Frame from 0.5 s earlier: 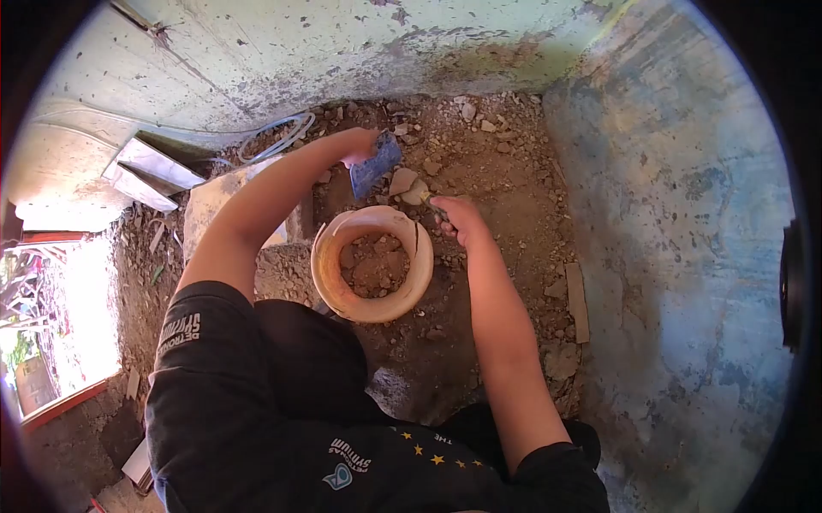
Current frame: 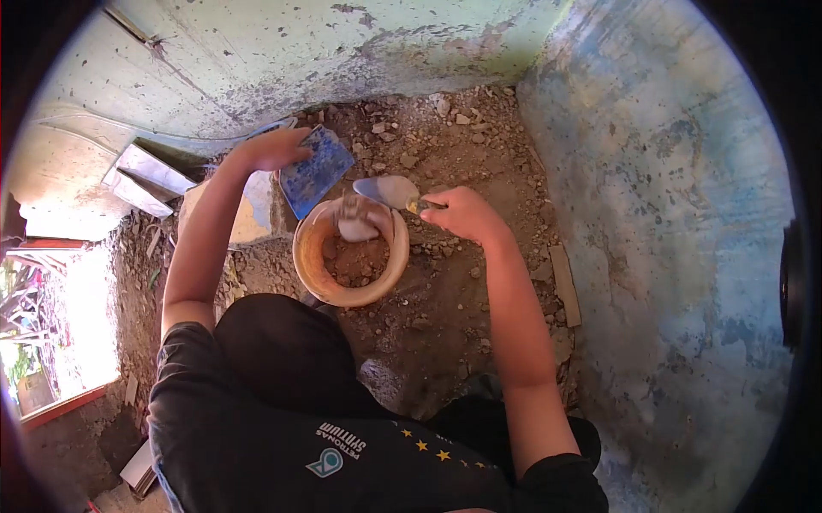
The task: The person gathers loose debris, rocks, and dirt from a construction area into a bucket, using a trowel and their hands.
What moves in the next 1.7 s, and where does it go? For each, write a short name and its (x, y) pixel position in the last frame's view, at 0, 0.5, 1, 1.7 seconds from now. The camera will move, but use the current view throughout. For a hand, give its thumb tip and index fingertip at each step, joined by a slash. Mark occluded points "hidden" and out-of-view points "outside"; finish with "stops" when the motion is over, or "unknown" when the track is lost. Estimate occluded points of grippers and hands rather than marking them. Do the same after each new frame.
small metal trowel: (401, 196) (487, 224) (481, 161) (433, 169)
flat blue scoop: (316, 172) (336, 163) (332, 162) (321, 157)
flat pinkish rubble chunk: (357, 230) (354, 255) stops
left hand: (313, 155)/(313, 143) (330, 148)/(323, 142) (323, 145)/(318, 141) (318, 147)/(311, 142)
right hand: (426, 213)/(425, 196) (499, 231)/(495, 236) (499, 165)/(495, 170) (442, 175)/(442, 178)

